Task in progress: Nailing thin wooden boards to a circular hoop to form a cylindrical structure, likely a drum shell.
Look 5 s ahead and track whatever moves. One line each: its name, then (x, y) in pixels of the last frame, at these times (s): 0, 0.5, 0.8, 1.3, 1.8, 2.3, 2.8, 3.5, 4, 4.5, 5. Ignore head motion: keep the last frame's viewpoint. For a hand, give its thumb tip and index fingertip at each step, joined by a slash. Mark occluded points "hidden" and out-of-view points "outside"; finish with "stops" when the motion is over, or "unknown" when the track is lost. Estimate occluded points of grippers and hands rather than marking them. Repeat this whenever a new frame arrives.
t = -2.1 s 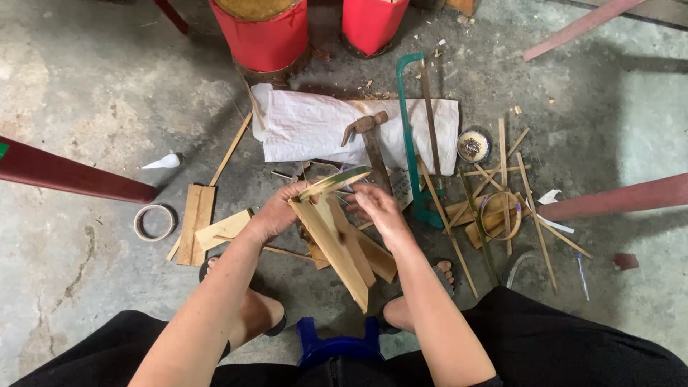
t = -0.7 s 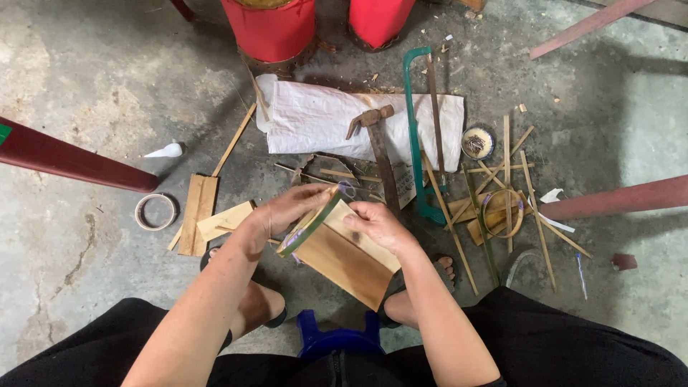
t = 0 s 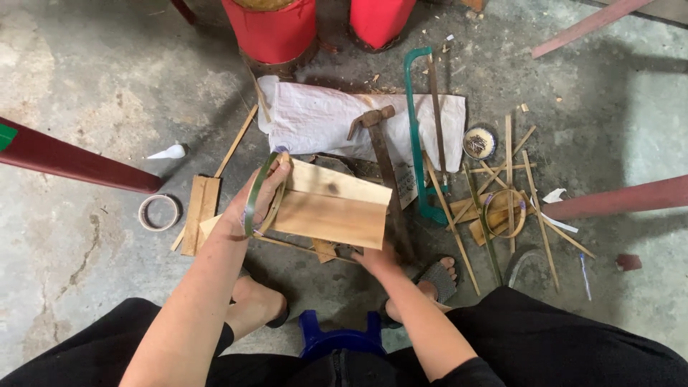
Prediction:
bamboo hoop with attached wooden boards: (317, 204) (290, 175) (294, 175) (293, 186) (326, 240) (317, 182) (322, 160) (307, 217) (252, 205) (258, 213) (256, 210)
thin wooden board: hidden (391, 210) (381, 206) (370, 225) (392, 212) (390, 177) (380, 196) (404, 187) (398, 183) (367, 187) (357, 183)
left hand: (294, 160)/(300, 160) (251, 137)/(262, 148) (249, 133)/(259, 140) (260, 145)/(264, 155) (313, 189)/(310, 202) (308, 133)/(305, 137) (309, 129)/(311, 132) (314, 186)/(312, 192) (257, 169)/(254, 175) (264, 172)/(256, 174) (322, 135)/(318, 116)
right hand: (348, 255)/(362, 238) (396, 211)/(397, 198) (386, 190)/(386, 189) (367, 215)/(369, 217) (390, 197)/(391, 185) (400, 161)/(400, 150) (378, 180)/(377, 177) (408, 173)/(410, 168) (404, 168)/(403, 161) (377, 172)/(377, 167) (369, 165)/(370, 162)

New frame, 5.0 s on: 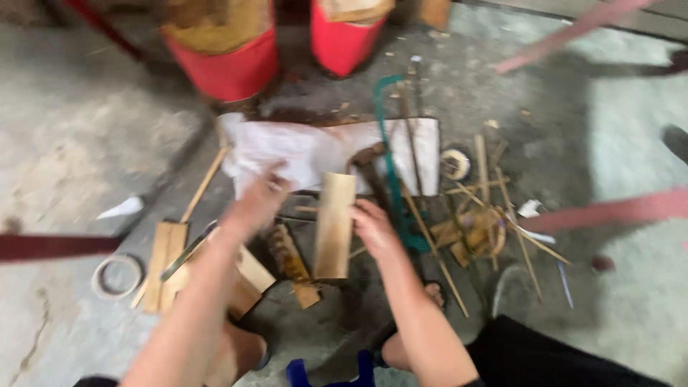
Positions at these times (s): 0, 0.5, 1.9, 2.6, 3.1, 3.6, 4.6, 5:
thin wooden board: (334, 226) (342, 227) (377, 273) (377, 271) (378, 266) (385, 272) (382, 282) (377, 271)
left hand: (291, 188)/(286, 165) (332, 211)/(332, 202) (373, 253)/(376, 253) (371, 250)/(374, 251) (372, 246)/(370, 250) (379, 251)/(384, 248) (377, 263)/(381, 262) (371, 251)/(371, 253)
right hand: (345, 208)/(346, 202) (378, 198)/(374, 195) (449, 171)/(453, 174) (447, 174)/(454, 181) (455, 168)/(454, 169) (453, 167)/(450, 163) (467, 171)/(466, 175) (452, 177)/(452, 181)

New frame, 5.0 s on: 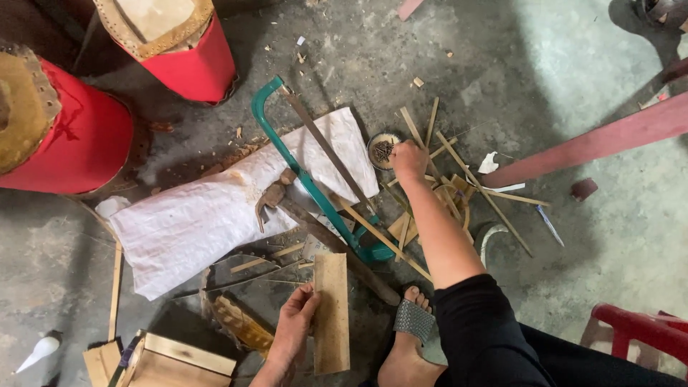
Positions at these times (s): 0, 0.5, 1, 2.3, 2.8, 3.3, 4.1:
thin wooden board: (331, 313) (331, 313) (330, 311) (301, 321) (288, 361) (314, 368) (279, 312)
small nail: hidden hidden (387, 159) (322, 253) (289, 322) (291, 319) (231, 300)
left hand: (318, 291)/(319, 295) (318, 293)/(321, 290) (317, 291)/(320, 293) (269, 310)/(248, 271) (279, 339)/(288, 315) (302, 321)/(303, 316) (232, 303)/(240, 301)
right hand: (391, 155)/(393, 160) (384, 160)/(389, 160) (388, 159)/(389, 156) (323, 257)/(318, 250) (296, 322)/(311, 330) (293, 321)/(306, 326) (275, 309)/(268, 290)

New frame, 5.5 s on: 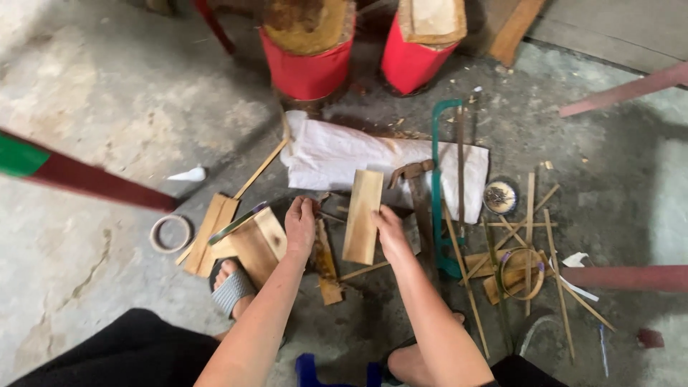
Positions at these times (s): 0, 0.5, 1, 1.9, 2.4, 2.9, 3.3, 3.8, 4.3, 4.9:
thin wooden board: (362, 216) (369, 198) (373, 197) (370, 201) (371, 199) (374, 198) (379, 200) (379, 201) (382, 200) (385, 204)
claw hammer: (420, 206) (420, 206) (420, 206) (420, 206) (416, 197) (434, 201) (424, 202) stops
left hand: (306, 201)/(315, 207) (358, 158)/(358, 152) (378, 160)/(377, 159) (378, 165)/(375, 164) (378, 164)/(375, 164) (377, 164)/(376, 162) (381, 166)/(380, 164) (376, 158)/(378, 156) (381, 160)/(382, 158) (384, 167)/(384, 162)
right hand: (369, 211)/(367, 204) (376, 194)/(377, 196) (376, 192)/(376, 195) (378, 197)/(378, 199) (409, 208)/(425, 193) (422, 204)/(443, 197) (418, 210)/(438, 199) (382, 220)/(380, 217) (386, 219)/(385, 216) (390, 219)/(389, 216)

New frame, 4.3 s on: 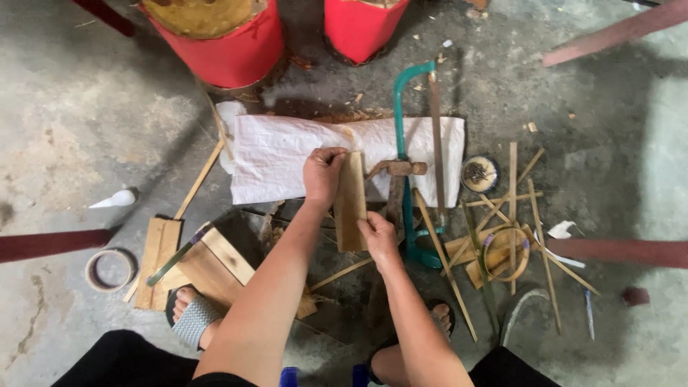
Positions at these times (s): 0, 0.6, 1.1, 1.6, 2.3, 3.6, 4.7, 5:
claw hammer: (393, 204) (393, 204) (393, 204) (393, 204) (393, 204) (396, 199) (374, 185) (368, 185)
right hand: (358, 221)/(357, 216) (363, 220)/(362, 216) (361, 221)/(360, 217) (360, 220)/(358, 216) (358, 221)/(356, 217) (383, 212)/(399, 201) (365, 196)/(376, 164) (361, 198)/(369, 163)

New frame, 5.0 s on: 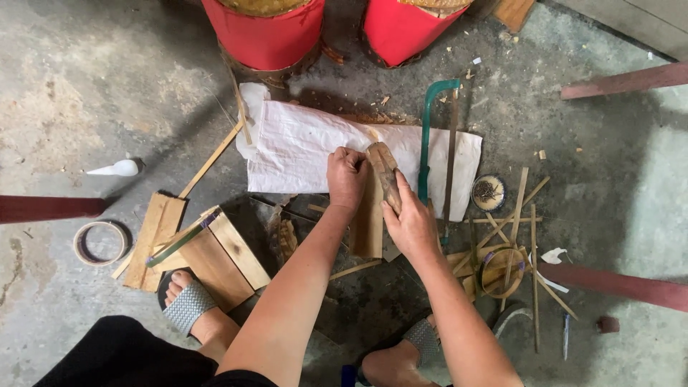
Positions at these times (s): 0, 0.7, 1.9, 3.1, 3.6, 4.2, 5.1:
thin wooden board: (368, 210) (369, 208) (366, 206) (368, 207) (367, 206) (369, 205) (369, 187)
claw hammer: (391, 193) (393, 193) (399, 188) (393, 196) (415, 193) (391, 195) (395, 221)
left hand: (367, 162)/(365, 160) (368, 162)/(365, 159) (359, 200)/(356, 192) (358, 199)/(354, 191) (358, 199)/(354, 192) (359, 195)/(358, 193) (347, 200)/(350, 196)
right hand: (381, 205)/(394, 171) (384, 206)/(400, 175) (378, 200)/(399, 166) (379, 209)/(395, 174) (396, 200)/(420, 171) (377, 201)/(396, 174) (382, 230)/(401, 203)

